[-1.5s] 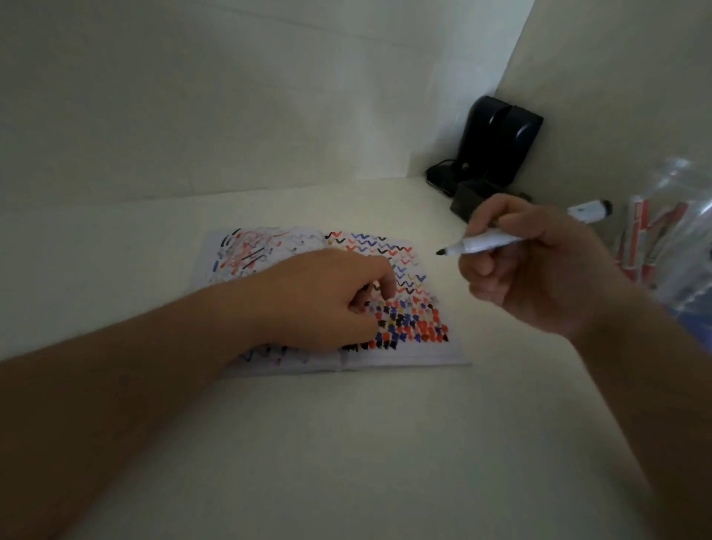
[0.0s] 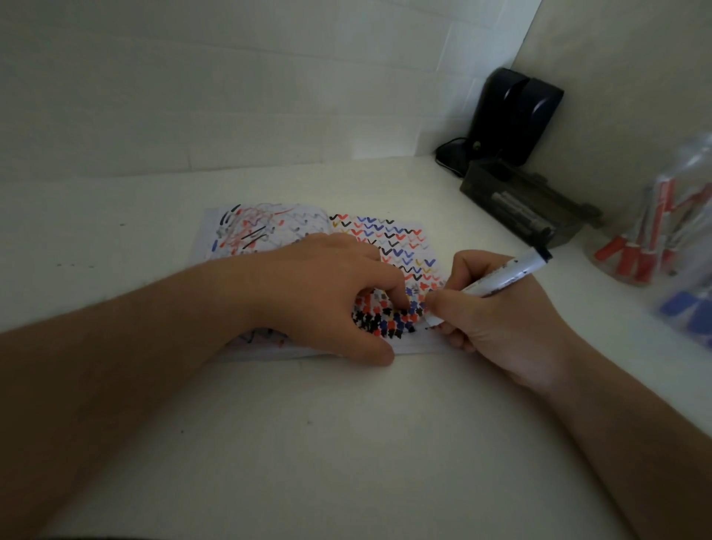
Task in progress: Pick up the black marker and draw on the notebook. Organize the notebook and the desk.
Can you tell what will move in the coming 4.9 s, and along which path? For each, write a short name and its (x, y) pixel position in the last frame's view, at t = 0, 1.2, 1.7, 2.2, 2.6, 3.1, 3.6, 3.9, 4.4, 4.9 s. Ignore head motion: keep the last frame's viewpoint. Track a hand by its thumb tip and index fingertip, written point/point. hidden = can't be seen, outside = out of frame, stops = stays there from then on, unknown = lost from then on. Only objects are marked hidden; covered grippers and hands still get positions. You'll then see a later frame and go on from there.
black marker with white barrel: (489, 285) (479, 255) (449, 260) (425, 282) (406, 268) (700, 525) outside outside hidden hidden
black marker cap: hidden (377, 262) (385, 257) (366, 282) (350, 249) (608, 481) outside hidden hidden hidden
left hand: (397, 354)/(408, 302) (374, 270)/(387, 265) (389, 270)/(392, 262) (356, 294)/(363, 283) (384, 264)/(381, 260) (656, 522)/(660, 488) outside outside outside (360, 408)/(346, 317)
right hand: (424, 300)/(453, 312) (510, 249)/(448, 245) (457, 260)/(449, 261) (447, 279)/(426, 277) (416, 276)/(412, 269) outside/(700, 516) outside outside outside (441, 386)/(434, 333)

